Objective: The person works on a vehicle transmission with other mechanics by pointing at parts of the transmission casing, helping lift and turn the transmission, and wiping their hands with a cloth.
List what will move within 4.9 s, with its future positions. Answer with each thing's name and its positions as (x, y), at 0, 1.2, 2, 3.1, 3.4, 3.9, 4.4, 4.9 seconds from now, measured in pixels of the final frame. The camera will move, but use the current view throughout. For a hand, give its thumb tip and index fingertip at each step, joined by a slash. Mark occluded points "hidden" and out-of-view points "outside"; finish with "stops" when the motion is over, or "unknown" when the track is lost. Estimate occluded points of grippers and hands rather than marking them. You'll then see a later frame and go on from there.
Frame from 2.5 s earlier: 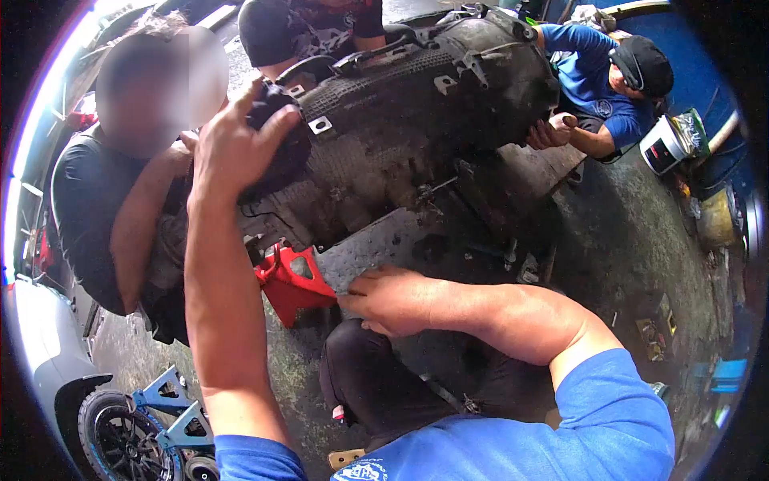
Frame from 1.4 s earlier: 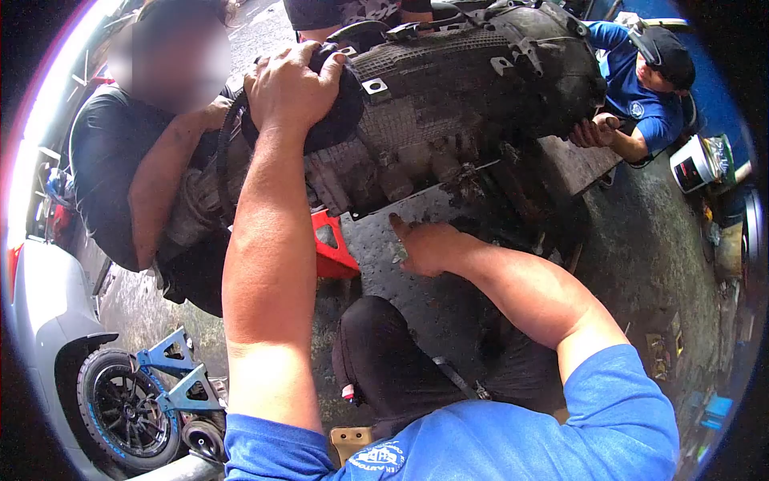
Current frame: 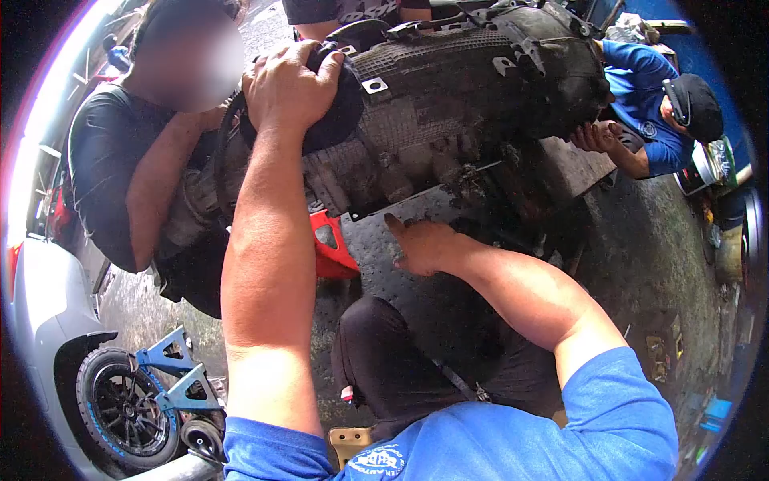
left hand: (337, 56)/(311, 42) (338, 56)/(313, 43) (337, 56)/(312, 43) (342, 55)/(312, 41) (342, 55)/(314, 41) (338, 56)/(311, 42) (342, 55)/(311, 41) (299, 52)/(285, 45)
right hand: (401, 264)/(396, 216) (397, 264)/(391, 216) (398, 261)/(395, 213) (406, 255)/(407, 211) (412, 255)/(408, 212) (409, 252)/(413, 208) (419, 246)/(416, 205) (411, 253)/(395, 186)

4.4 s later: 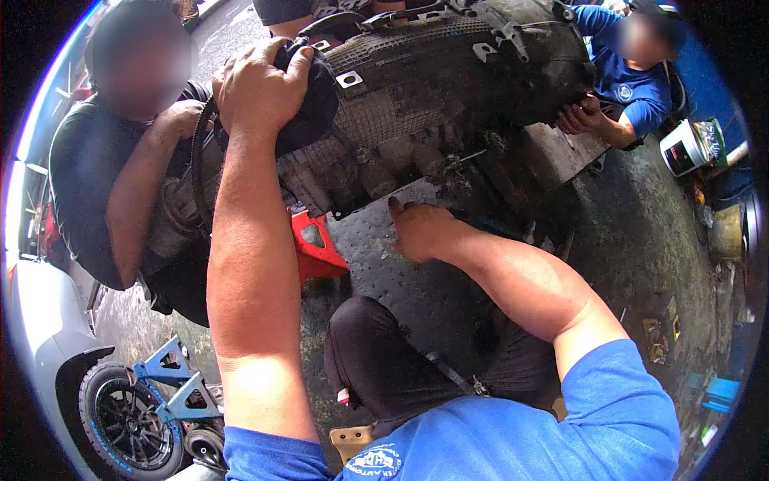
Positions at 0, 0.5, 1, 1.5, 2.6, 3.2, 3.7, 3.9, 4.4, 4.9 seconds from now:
dark cloth rag: (309, 99) (294, 93) (372, 246) (284, 182) (322, 79) (314, 82) (315, 78) stops
vehicle transmission: (393, 102) (393, 102) (393, 102) (393, 102) (398, 90) (381, 114) (374, 107) (377, 105) (382, 105) (387, 106)
left hand: (311, 50)/(279, 38) (266, 50)/(253, 45) (354, 209)/(354, 208) (247, 125)/(252, 136) (318, 38)/(281, 33) (318, 52)/(278, 38) (315, 48)/(275, 34) (313, 47)/(274, 33) (306, 43)/(267, 39) (306, 44)/(269, 42)
right hand: (404, 241)/(398, 199) (395, 251)/(373, 182) (400, 259)/(382, 236) (390, 280)/(349, 222) (410, 240)/(394, 186) (436, 49)/(460, 10) (409, 19)/outside (405, 23)/(429, 8) (405, 29)/(430, 14) (408, 20)/(428, 8)

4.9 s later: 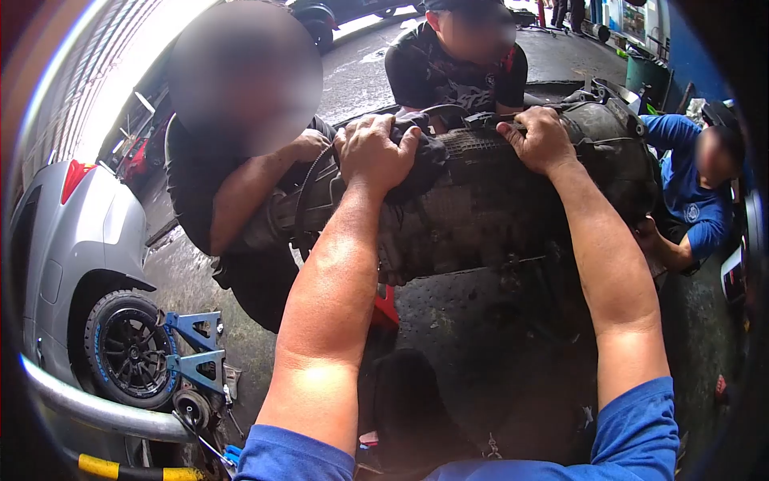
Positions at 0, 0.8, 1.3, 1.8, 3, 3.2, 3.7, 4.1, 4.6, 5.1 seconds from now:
right hand: (500, 127)/(520, 116) (503, 128)/(523, 123) (504, 128)/(524, 124) (507, 126)/(527, 123) (511, 124)/(529, 125) (513, 123)/(530, 123) (527, 119)/(529, 116) (526, 125)/(529, 123) stops

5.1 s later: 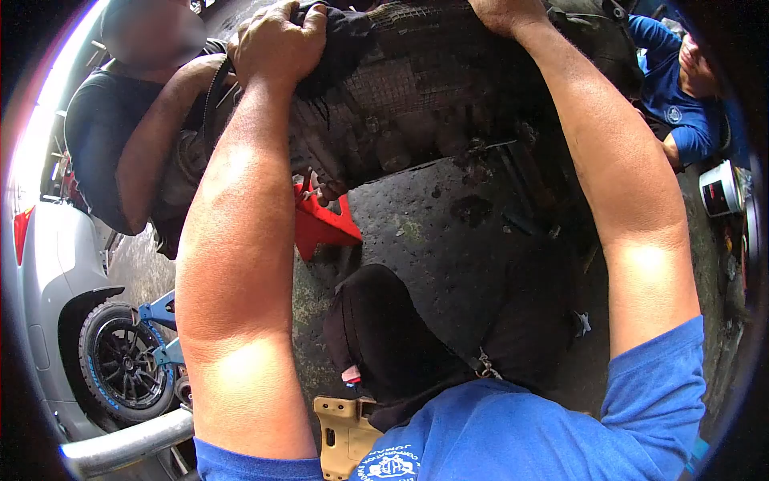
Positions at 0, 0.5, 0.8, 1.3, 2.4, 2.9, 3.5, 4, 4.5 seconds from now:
vehicle transmission: (411, 82) (413, 82) (418, 84) (396, 81) (420, 80) (420, 84) (425, 84) stops

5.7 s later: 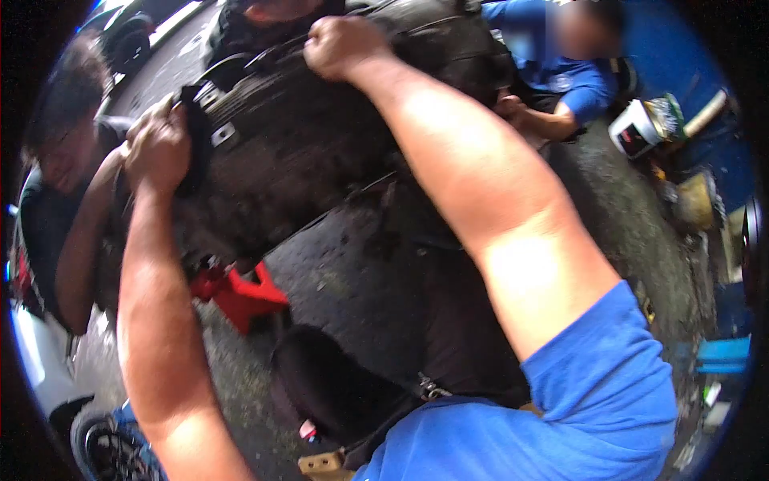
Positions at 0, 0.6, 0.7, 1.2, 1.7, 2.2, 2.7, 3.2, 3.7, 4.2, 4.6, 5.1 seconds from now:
dark cloth rag: (195, 138) (191, 121) (190, 119) (191, 121) (197, 134) (201, 136) (190, 127) (196, 133) (197, 137) (196, 121) (199, 133) (197, 132)
left hand: (178, 108)/(165, 100) (205, 117)/(165, 100) (205, 120)/(165, 99) (198, 120)/(165, 99) (190, 109)/(164, 99) (186, 107)/(162, 101) (200, 122)/(166, 99) (193, 111)/(165, 98) (174, 107)/(157, 100) (203, 115)/(161, 100) (195, 113)/(160, 103) (198, 108)/(162, 100)

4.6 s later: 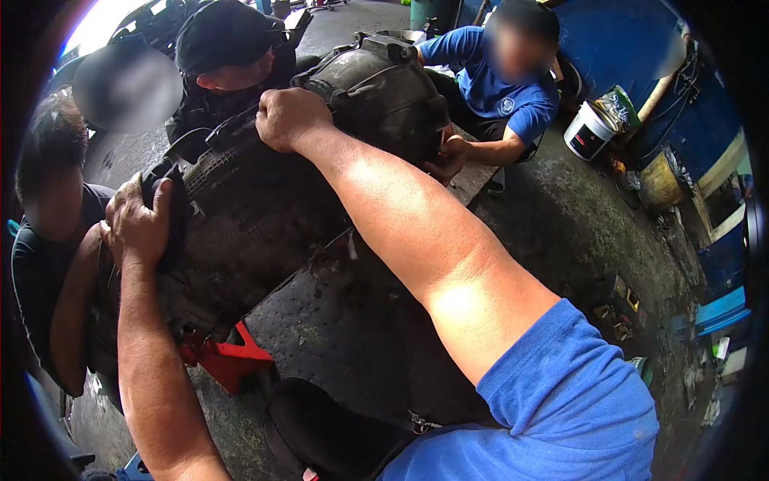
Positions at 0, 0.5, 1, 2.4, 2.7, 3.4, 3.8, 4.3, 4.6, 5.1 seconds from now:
dark cloth rag: (171, 207) (168, 207) (169, 204) (111, 268) (273, 344) (259, 366) (271, 321) (284, 292) (285, 307) (282, 303)
vehicle transmission: (270, 202) (271, 202) (270, 201) (256, 211) stops
left hand: (165, 189)/(133, 178) (167, 185)/(134, 176) (164, 190)/(132, 177) (101, 227)/(92, 213) (256, 341)/(238, 316) (252, 342)/(253, 319) (281, 312)/(271, 298) (242, 313)/(214, 301) (262, 317)/(225, 301) (258, 316)/(219, 302)

